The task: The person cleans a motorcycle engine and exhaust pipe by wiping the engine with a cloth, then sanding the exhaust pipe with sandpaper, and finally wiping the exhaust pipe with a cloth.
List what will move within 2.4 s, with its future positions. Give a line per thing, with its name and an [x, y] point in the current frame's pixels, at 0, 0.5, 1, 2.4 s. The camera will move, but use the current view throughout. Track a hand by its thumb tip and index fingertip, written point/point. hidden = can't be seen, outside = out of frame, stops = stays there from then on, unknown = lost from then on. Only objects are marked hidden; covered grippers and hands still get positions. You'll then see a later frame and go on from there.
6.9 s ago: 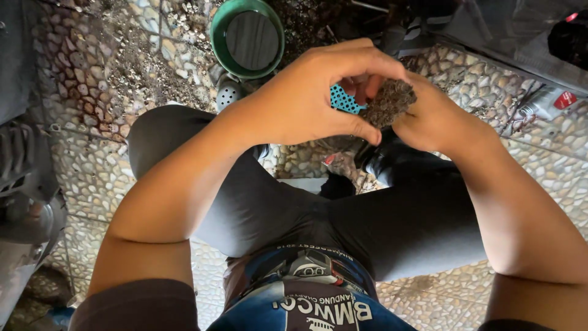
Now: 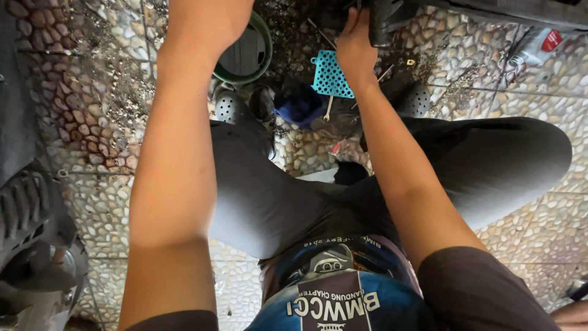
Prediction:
right hand: [351, 16]/[357, 17] [343, 31]/[351, 35] [340, 29]/[347, 30] [364, 39]/[367, 48]

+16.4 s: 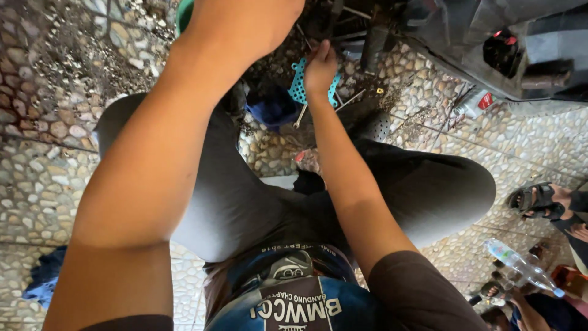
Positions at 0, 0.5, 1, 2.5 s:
right hand: [326, 42]/[312, 56] [356, 53]/[348, 57] [363, 49]/[351, 50] [326, 42]/[337, 24]

